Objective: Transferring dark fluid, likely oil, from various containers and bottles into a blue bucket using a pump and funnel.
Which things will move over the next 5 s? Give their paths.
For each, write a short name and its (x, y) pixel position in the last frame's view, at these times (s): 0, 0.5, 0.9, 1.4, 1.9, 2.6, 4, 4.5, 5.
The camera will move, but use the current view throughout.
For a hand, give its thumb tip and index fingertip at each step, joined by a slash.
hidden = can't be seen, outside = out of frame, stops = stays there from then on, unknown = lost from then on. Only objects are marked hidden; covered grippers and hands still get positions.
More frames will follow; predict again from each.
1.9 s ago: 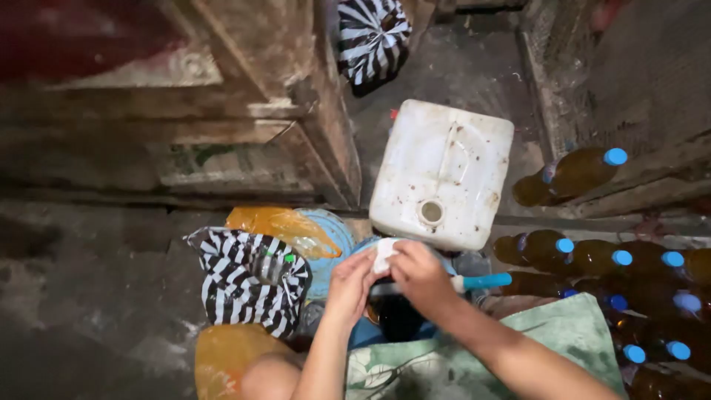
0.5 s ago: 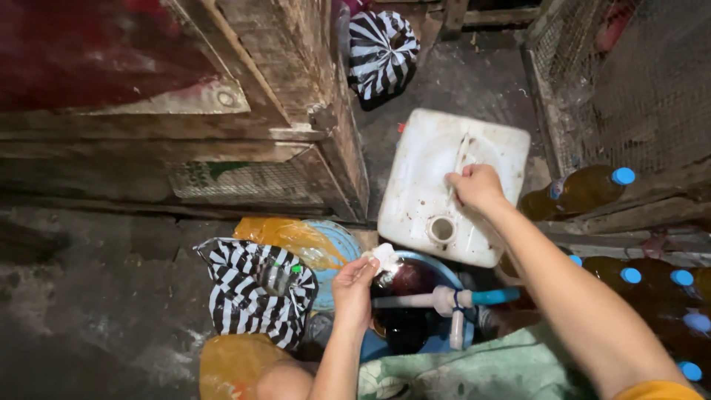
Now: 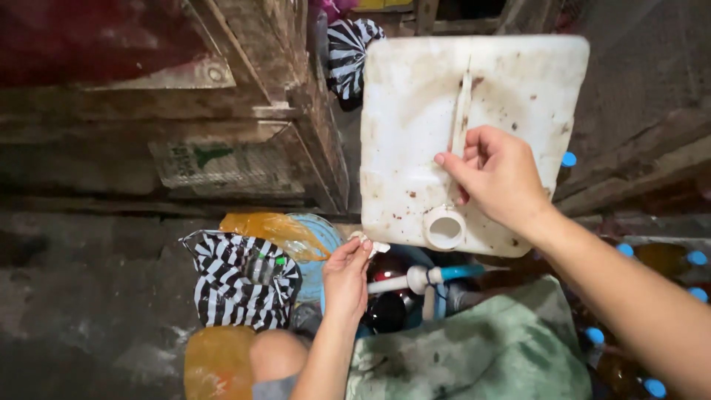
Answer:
stained white plastic jerrycan: (469, 144) (470, 183) (475, 191) (468, 125) (470, 92) (462, 70) (483, 50) (483, 46) (477, 51)
crumpled white tissue: (371, 243) (375, 278) (380, 278) (382, 249) hidden hidden hidden hidden hidden
left hand: (365, 246)/(363, 238) (370, 278)/(369, 267) (371, 272)/(374, 264) (372, 245)/(378, 243) (362, 215)/(365, 193) (347, 201)/(346, 180) (335, 181)/(330, 156) (333, 176)/(326, 160) (328, 175)/(321, 156)
right hand: (440, 157)/(454, 160) (436, 208)/(457, 204) (439, 223)/(458, 215) (421, 226)/(449, 209) (411, 228)/(439, 215) (401, 230)/(410, 212) (393, 224)/(400, 203) (392, 221)/(397, 199) (396, 219)/(394, 196)

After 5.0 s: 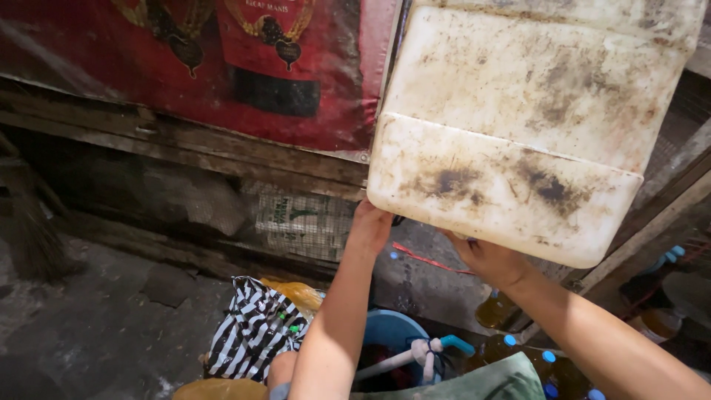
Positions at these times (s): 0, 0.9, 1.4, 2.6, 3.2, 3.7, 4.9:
stained white plastic jerrycan: (529, 124) (528, 126) (527, 126) (525, 128) (523, 131) (524, 133) (508, 133)
left hand: (388, 199)/(385, 184) (387, 197)/(385, 181) (387, 195)/(383, 180) (385, 194)/(382, 178) (376, 182)/(384, 167) (378, 182)/(385, 167) (365, 178)/(381, 163)
right hand: (444, 234)/(447, 213) (446, 229)/(445, 214) (447, 226)/(448, 212) (447, 227)/(448, 209) (450, 233)/(454, 212) (452, 232)/(454, 209) (459, 228)/(460, 209)

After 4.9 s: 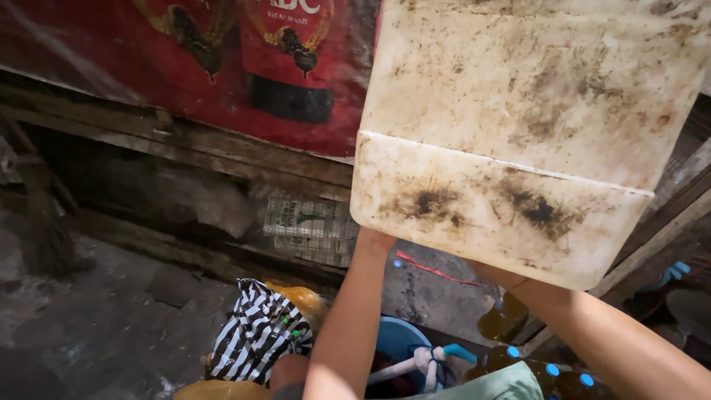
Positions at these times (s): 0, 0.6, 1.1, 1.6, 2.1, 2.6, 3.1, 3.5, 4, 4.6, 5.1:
stained white plastic jerrycan: (524, 139) (529, 133) (557, 154) (507, 241) (480, 269) (370, 345) outside outside outside outside hidden
crumpled white tissue: hidden hidden hidden (392, 272) (318, 354) outside outside outside hidden hidden hidden
left hand: (376, 179)/(392, 165) (385, 194)/(387, 174) (409, 241)/(415, 228) (390, 277)/(390, 265) (306, 363)/(302, 350) outside outside outside outside outside unknown
right hand: (471, 233)/(472, 214) (451, 232)/(452, 216) (484, 244)/(505, 243) (493, 224)/(498, 234) (461, 237)/(467, 249) unknown

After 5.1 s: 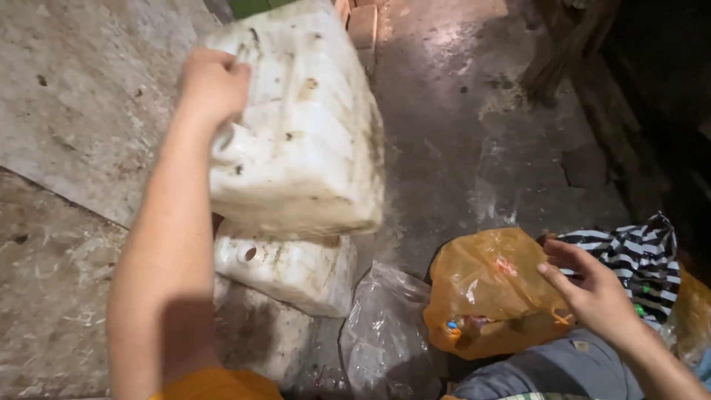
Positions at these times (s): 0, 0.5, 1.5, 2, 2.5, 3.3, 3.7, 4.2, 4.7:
stained white plastic jerrycan: (291, 124) (231, 174) hidden hidden hidden hidden hidden hidden hidden
crumpled white tissue: hidden hidden (516, 200) outside outside outside outside outside outside
left hand: (245, 68)/(236, 75) (200, 115)/(195, 117) (508, 189)/(527, 172) outside outside outside outside outside (704, 390)/outside
right hand: (543, 270)/(548, 245) (545, 274)/(551, 251) outside outside outside outside outside outside outside

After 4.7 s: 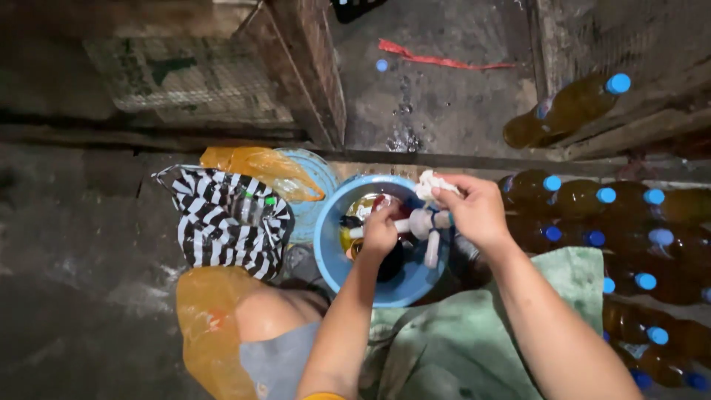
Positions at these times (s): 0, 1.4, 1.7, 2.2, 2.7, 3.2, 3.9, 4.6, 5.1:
crumpled white tissue: (433, 187) (432, 181) (437, 177) (456, 164) (456, 164) (448, 167) (448, 169) (447, 173) (450, 177)
white hand pump with blue spout: (420, 223) (403, 217) (379, 189) (361, 186) (365, 183) (378, 187) stops
red plastic funnel: (389, 208) (389, 208) (389, 208) (389, 208) (389, 208) (389, 208) (403, 205) (409, 223) (391, 260)
left hand: (389, 218)/(397, 206) (399, 225)/(392, 210) (380, 203)/(367, 188) (365, 206)/(346, 200) (367, 215)/(347, 216) (383, 218)/(378, 232) (393, 222)/(390, 226) (372, 227)/(373, 229) (352, 261)/(364, 261)
right hand: (435, 190)/(434, 177) (434, 186)/(436, 172) (440, 183)/(443, 169) (458, 169)/(460, 156) (457, 169)/(460, 155) (450, 172)/(452, 160) (449, 176)/(449, 161) (449, 177)/(452, 163) (451, 182)/(451, 168)

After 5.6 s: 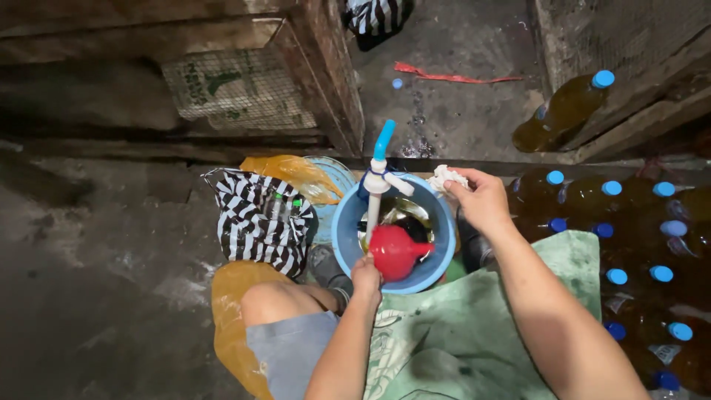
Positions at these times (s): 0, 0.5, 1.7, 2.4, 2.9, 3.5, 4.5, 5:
crumpled white tissue: (447, 179) (445, 180) (403, 254) (434, 168) (453, 158) (395, 217) (382, 222) (375, 221)
red plastic funnel: (394, 251) (396, 256) (378, 232) (380, 242) (372, 239) (387, 224) (371, 228) (364, 229)
left hand: (369, 252)/(378, 256) (371, 255)/(380, 256) (383, 254)/(382, 248) (389, 258)/(387, 255) (387, 254)/(390, 247) (399, 261)/(394, 251) (344, 219)/(371, 203) (339, 223)/(362, 206)
right hand: (446, 183)/(449, 172) (443, 187)/(447, 175) (407, 258)/(400, 248) (435, 169)/(440, 159) (460, 152)/(453, 143) (410, 220)/(412, 190) (419, 213)/(423, 205) (439, 191)/(443, 169)

